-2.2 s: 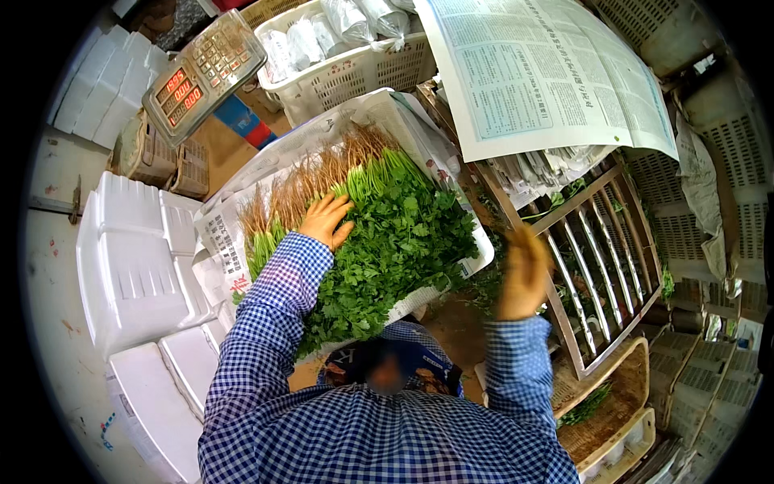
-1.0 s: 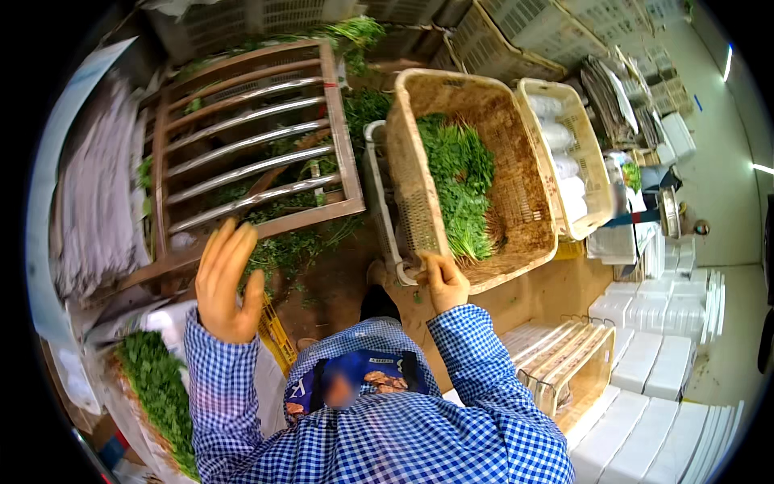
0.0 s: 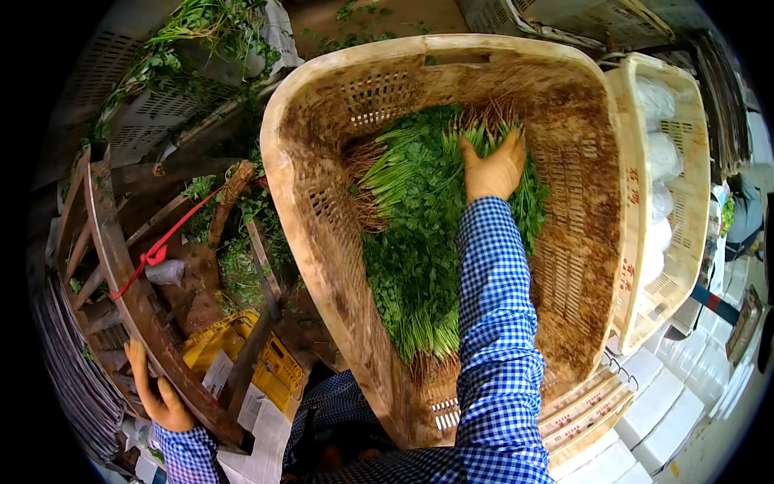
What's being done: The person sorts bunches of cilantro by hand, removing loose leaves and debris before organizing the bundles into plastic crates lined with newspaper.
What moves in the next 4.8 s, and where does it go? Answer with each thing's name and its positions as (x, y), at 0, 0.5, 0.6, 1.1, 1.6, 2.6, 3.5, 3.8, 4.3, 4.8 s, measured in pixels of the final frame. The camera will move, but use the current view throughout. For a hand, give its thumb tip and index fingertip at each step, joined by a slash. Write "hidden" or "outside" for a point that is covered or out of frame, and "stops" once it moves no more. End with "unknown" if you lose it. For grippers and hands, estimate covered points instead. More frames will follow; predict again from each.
bunch of cilantro with roots: (505, 181) (505, 181) (505, 181) (514, 172) (476, 169) (489, 191) (488, 193) (495, 189) (503, 217) (490, 227)
left hand: (157, 377)/(138, 343) (156, 395)/(132, 365) (153, 394)/(130, 364) (155, 396)/(130, 366) (156, 402)/(134, 370) (160, 392)/(139, 361) (157, 368)/(136, 333) (171, 379)/(142, 331) (498, 184)/(507, 173) (508, 177)/(531, 169)
right hand: (467, 141)/(518, 130) (460, 135)/(518, 121) (452, 127)/(515, 118) (467, 124)/(522, 112) (484, 115)/(515, 119) (535, 157)/(552, 156) (525, 158)/(542, 135) (527, 174)/(536, 148) (537, 206)/(548, 190) (528, 232)/(541, 217)

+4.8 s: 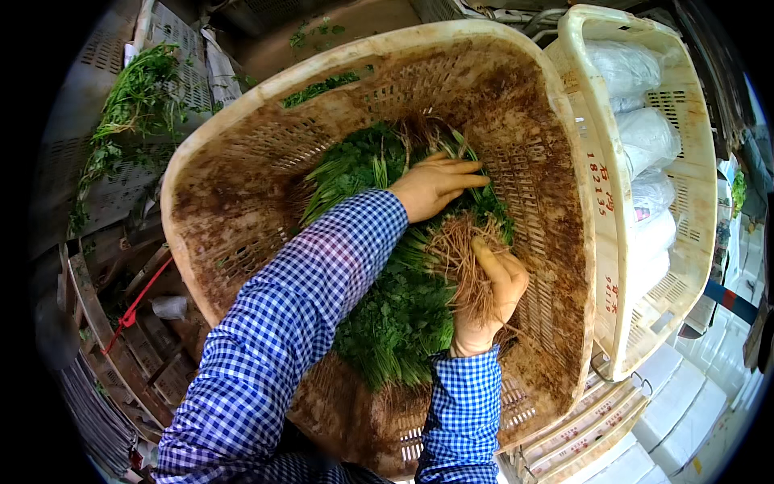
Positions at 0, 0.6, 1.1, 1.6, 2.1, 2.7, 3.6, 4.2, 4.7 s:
bunch of cilantro with roots: (435, 254) (434, 248) (445, 251) (503, 367) (498, 415) outside outside (168, 375) (159, 383)
left hand: (458, 191)/(485, 177) (450, 186)/(474, 163) (448, 189)/(466, 171) (447, 188)/(461, 171) (403, 208)/(422, 203) (386, 481)/(388, 407) unknown
right hand: (467, 262)/(482, 242) (462, 266)/(482, 244) (492, 275)/(506, 263) (536, 443)/(543, 425) (526, 483)/(534, 471) outside unknown

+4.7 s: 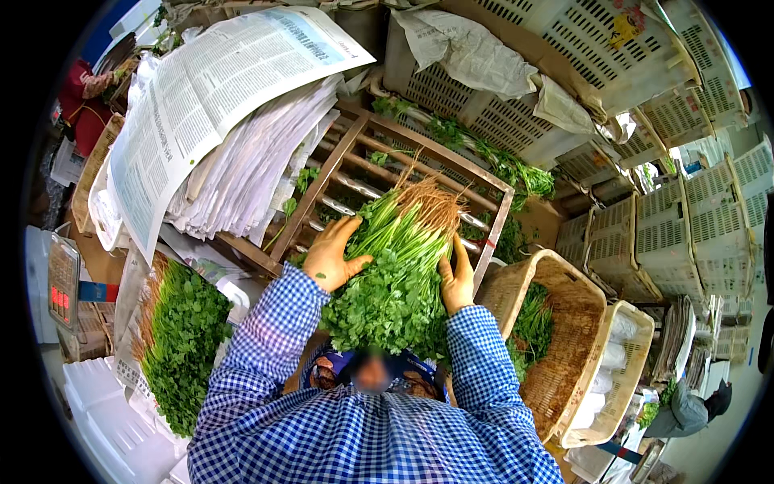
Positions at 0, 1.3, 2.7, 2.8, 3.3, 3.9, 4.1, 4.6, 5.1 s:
bunch of cilantro with roots: (397, 264) (396, 264) (405, 269) (405, 269) (403, 264) (411, 266) (411, 263) (400, 260) (414, 270)
long cilantro stalk: hidden hidden hidden hidden hidden hidden (429, 265) (471, 322) (602, 193)
left hand: (367, 257)/(357, 218) (389, 260)/(388, 226) (383, 255)/(383, 224) (384, 254)/(384, 224) (384, 255)/(383, 224) (423, 267)/(431, 241) (421, 261)/(426, 240) (437, 279)/(435, 266) (436, 265)/(441, 237)
right hand: (442, 254)/(458, 234) (433, 242)/(429, 247) (571, 224)/(553, 217) (556, 223)/(539, 218) (425, 257)/(449, 236) (440, 246)/(443, 231) (449, 257)/(454, 255) (503, 351)/(498, 357) (529, 263)/(518, 255)

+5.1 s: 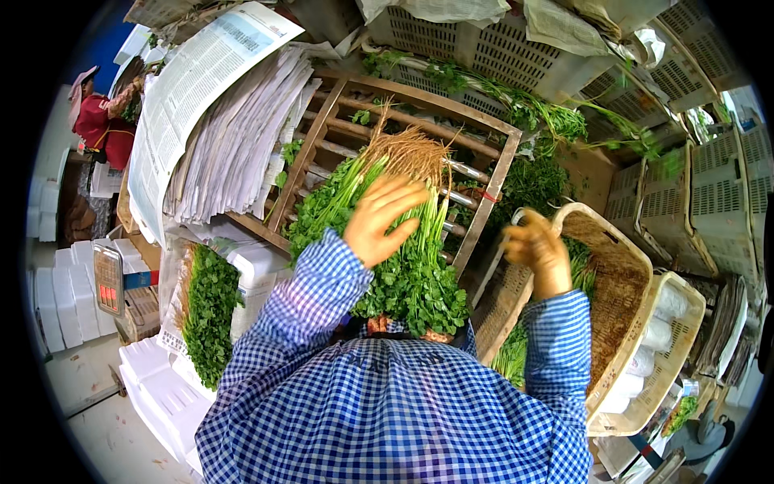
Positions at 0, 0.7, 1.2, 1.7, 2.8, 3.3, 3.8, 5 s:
bunch of cilantro with roots: (393, 232) (393, 229) (390, 224) (393, 223) (389, 226) (380, 219) (387, 221) (380, 219)
left hand: (418, 225)/(423, 194) (366, 207)/(354, 180) (361, 201)/(349, 177) (359, 201)/(348, 178) (409, 241)/(397, 197) (407, 240)/(406, 203) (373, 183)/(359, 164) (380, 190)/(373, 178)
right hand: (532, 223)/(529, 212) (434, 211)/(462, 173) (415, 204)/(423, 180) (483, 151)/(483, 153) (444, 162)/(454, 139) (419, 185)/(421, 180) (412, 171)/(419, 153) (405, 123)/(409, 118)

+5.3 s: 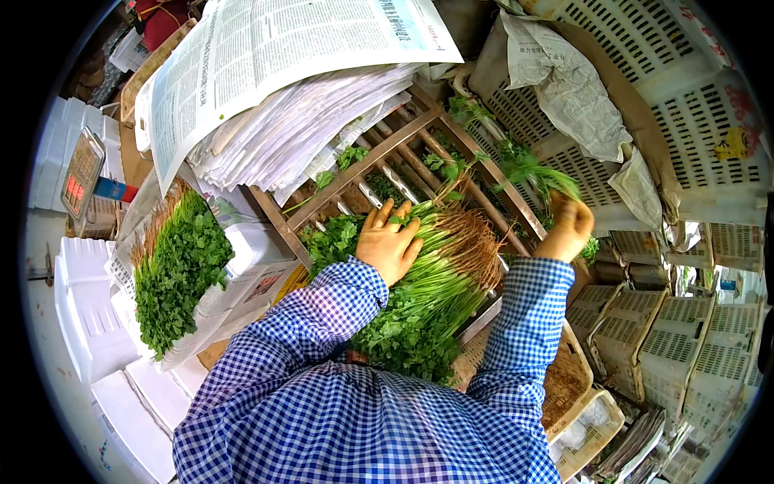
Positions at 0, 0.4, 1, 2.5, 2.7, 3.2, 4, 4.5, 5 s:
left hand: (417, 240)/(415, 221) (416, 240)/(416, 220) (420, 238)/(415, 216) (456, 213)/(444, 210) (432, 198)/(432, 193) (439, 313)/(427, 253) (427, 265)/(440, 248) (433, 275)/(446, 247) (409, 325)/(431, 305)
right hand: (572, 204)/(573, 204) (455, 198)/(458, 190) (483, 221)/(488, 203) (460, 221)/(465, 209) (458, 221)/(457, 224) (465, 216)/(459, 224) (505, 229)/(467, 217) (459, 223)/(464, 220) (469, 238)/(471, 221)

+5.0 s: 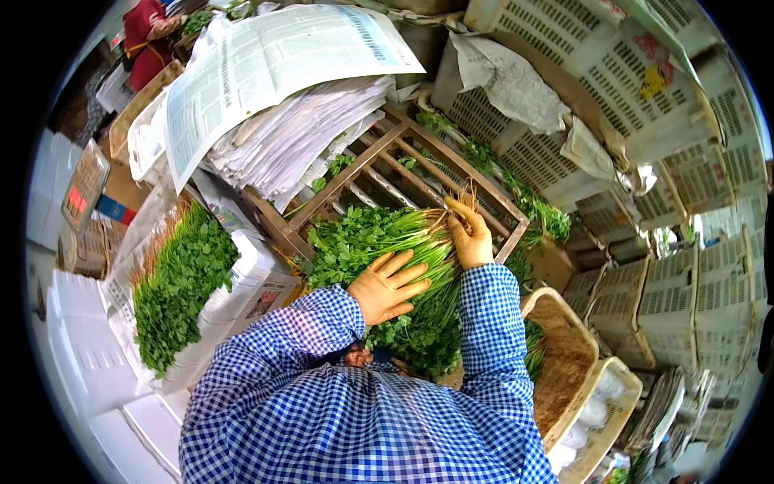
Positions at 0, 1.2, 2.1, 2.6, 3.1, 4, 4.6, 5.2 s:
bunch of cilantro with roots: (399, 266) (456, 240) (388, 289) (407, 267) (408, 261) (402, 252) stops
left hand: (411, 306)/(428, 283) (316, 272)/(314, 248) (403, 213)/(444, 212) (378, 256)/(390, 205) (379, 249)/(382, 193) (402, 265)/(406, 234) (391, 254)/(402, 234) (392, 251)/(402, 233)
right hand: (450, 219)/(450, 204) (530, 214)/(535, 216) (455, 228)/(460, 226) (482, 231)/(498, 229) (439, 274)/(476, 252) (460, 235)/(460, 231) (461, 228)/(459, 236) (453, 244)/(460, 242)

